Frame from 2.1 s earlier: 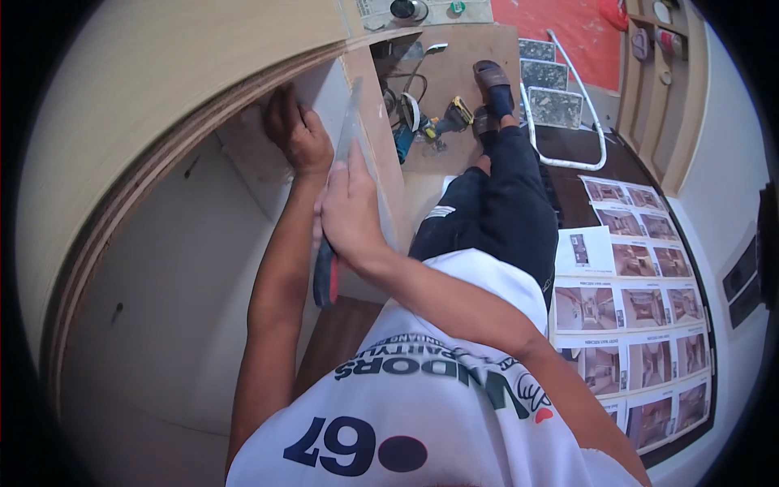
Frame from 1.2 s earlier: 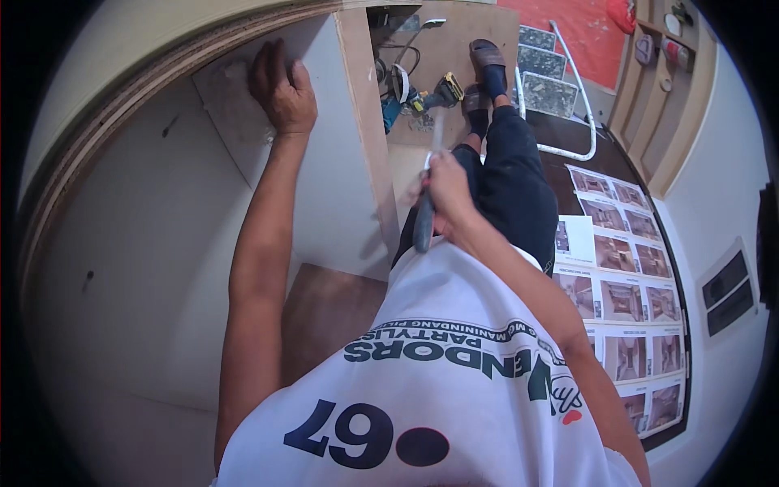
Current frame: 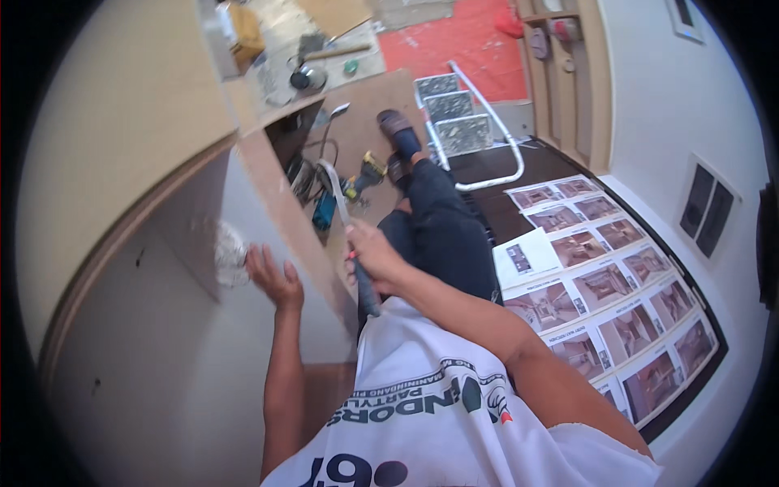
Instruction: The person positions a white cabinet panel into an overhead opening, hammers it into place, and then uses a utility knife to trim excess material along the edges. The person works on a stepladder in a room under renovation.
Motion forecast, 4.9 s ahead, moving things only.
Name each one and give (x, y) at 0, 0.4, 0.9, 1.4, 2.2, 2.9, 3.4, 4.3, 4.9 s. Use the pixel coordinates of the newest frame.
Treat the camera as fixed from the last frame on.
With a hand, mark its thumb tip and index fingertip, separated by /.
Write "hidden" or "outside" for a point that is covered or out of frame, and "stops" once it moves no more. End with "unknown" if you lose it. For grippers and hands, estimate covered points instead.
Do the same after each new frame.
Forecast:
metal file with red and black handle: (351, 241) (422, 183) (421, 141) (380, 104) (359, 124) stops
dark square sanding block: (312, 45) (312, 45) (312, 45) (312, 45) (308, 43) (354, 53) (276, 209) (242, 169) (231, 180)
left hand: (288, 259)/(266, 243) (271, 221)/(244, 207) (276, 232)/(254, 217) (279, 248)/(255, 234) (266, 245)/(242, 237) (264, 256)/(237, 247) (236, 214)/(223, 202) stops
right hand: (347, 227)/(341, 230) (417, 176)/(416, 175) (414, 140)/(413, 146) (379, 109)/(381, 107) (313, 40)/(313, 35) (353, 63)/(343, 54) (266, 220)/(284, 177) (244, 199)/(252, 143) (232, 198)/(246, 139)

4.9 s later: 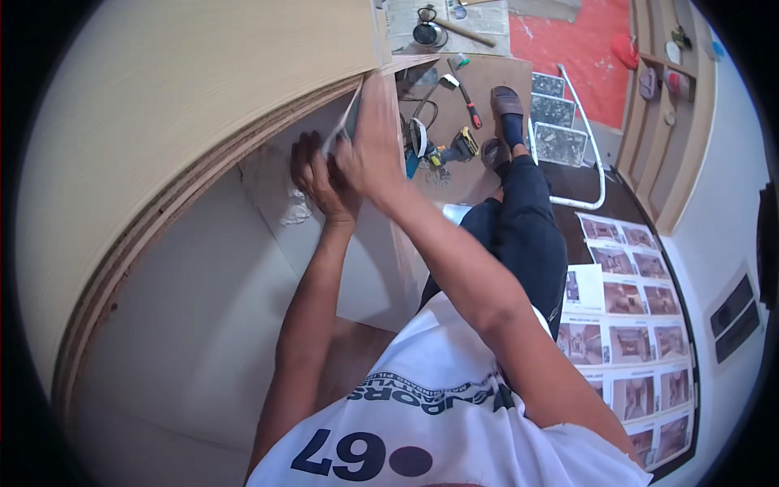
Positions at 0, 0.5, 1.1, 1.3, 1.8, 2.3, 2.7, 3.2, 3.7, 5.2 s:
dark square sanding block: (346, 119) (353, 121) (374, 205) (373, 181) (392, 237) (385, 229) (385, 232) (352, 124) (355, 123) (615, 155)
left hand: (335, 155)/(318, 134) (334, 152)/(317, 133) (330, 155)/(321, 139) (332, 152)/(322, 136) (330, 156)/(315, 140) (330, 154)/(316, 140) (329, 156)/(315, 140) (333, 151)/(320, 134) (330, 151)/(317, 134) (380, 139)/(344, 115)
right hand: (338, 139)/(374, 80) (354, 161)/(391, 110) (358, 199)/(394, 155) (361, 181)/(396, 141) (377, 228)/(405, 192) (369, 233)/(400, 191) (372, 232)/(402, 189) (345, 138)/(384, 93) (355, 175)/(391, 131) (611, 162)/(607, 162)

